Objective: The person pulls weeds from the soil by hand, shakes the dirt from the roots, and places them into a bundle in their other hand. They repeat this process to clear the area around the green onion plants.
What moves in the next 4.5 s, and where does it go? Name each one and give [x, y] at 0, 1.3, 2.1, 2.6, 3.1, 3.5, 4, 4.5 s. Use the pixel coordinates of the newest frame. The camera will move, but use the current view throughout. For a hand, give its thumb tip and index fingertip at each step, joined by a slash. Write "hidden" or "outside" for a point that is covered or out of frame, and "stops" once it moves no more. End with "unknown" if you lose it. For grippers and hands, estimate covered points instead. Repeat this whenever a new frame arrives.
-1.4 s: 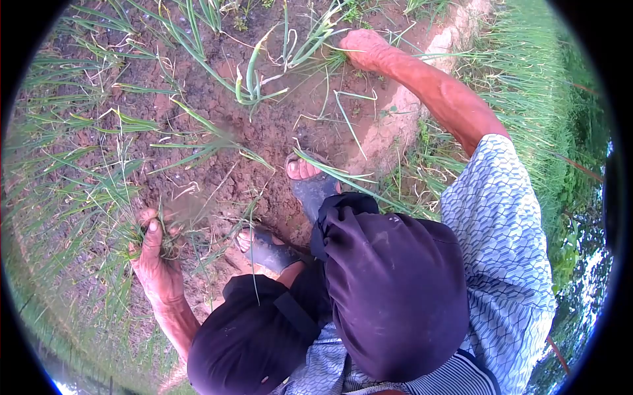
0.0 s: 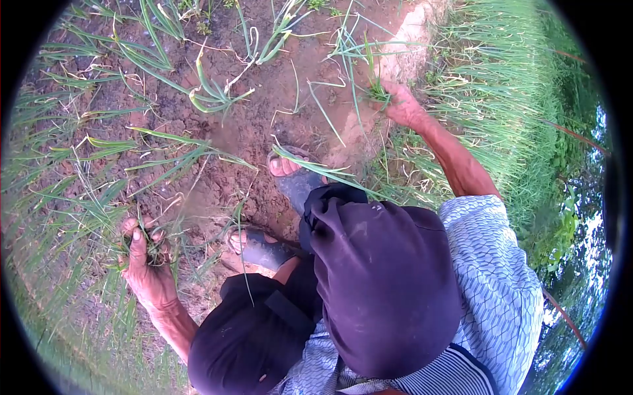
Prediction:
bundle of weeds: [141, 249] [124, 260] [116, 259] [89, 237] [89, 236] [119, 294] [81, 284] [62, 291]
long-bladed grass tuft: [378, 94] [118, 208] hidden hidden hidden hidden hidden hidden
left hand: [135, 234]/[133, 222] [171, 287]/[115, 222] [144, 272]/[143, 250] [114, 241]/[112, 228] [115, 246]/[110, 222] [148, 307]/[131, 279] [97, 285]/[99, 272] [70, 293]/[85, 298]
right hand: [367, 100]/[366, 84] [133, 246]/[133, 225] [116, 284]/[92, 222] unknown

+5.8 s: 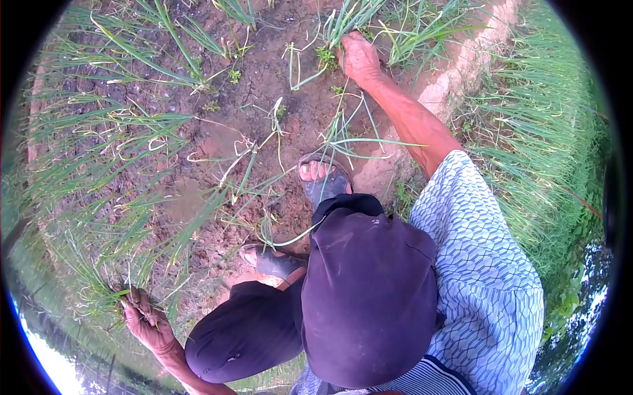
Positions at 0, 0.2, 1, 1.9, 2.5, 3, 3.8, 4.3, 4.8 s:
bundle of weeds: [115, 298] [116, 299] [117, 296] [121, 295] [117, 290] [115, 289] stops
small leafy weed clump: [326, 56] [326, 56] [360, 49] [353, 53] [359, 45] hidden hidden hidden hidden
left hand: [125, 303]/[121, 285] [126, 303]/[122, 286] [128, 300]/[127, 283] [128, 300]/[123, 281] [129, 296]/[132, 285] [124, 293]/[132, 288] [124, 290]/[133, 284] stops
right hand: [337, 51]/[340, 41] [342, 51]/[346, 45] [347, 56]/[346, 49] [351, 63]/[356, 53] [353, 54]/[356, 45] [346, 42]/[345, 29] [341, 37]/[341, 29] [339, 32]/[339, 25] [337, 16]/[339, 13]

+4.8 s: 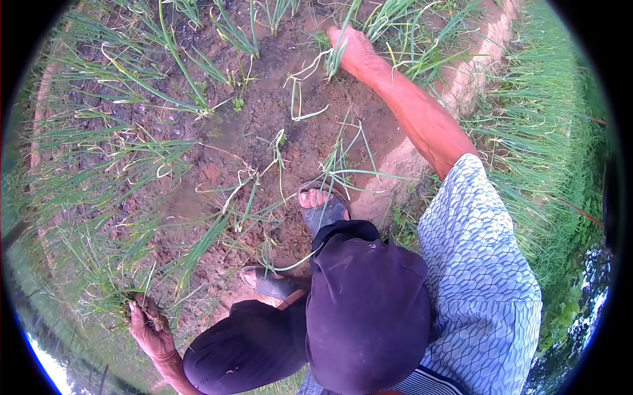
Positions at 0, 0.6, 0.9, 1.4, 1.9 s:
small thin grass tuft: [319, 40] [319, 40] [319, 40] [273, 71] [269, 104]
right hand: [336, 47]/[338, 44] [331, 51]/[335, 46] [309, 56]/[309, 46] [288, 74]/[284, 67] [284, 103]/[271, 104]

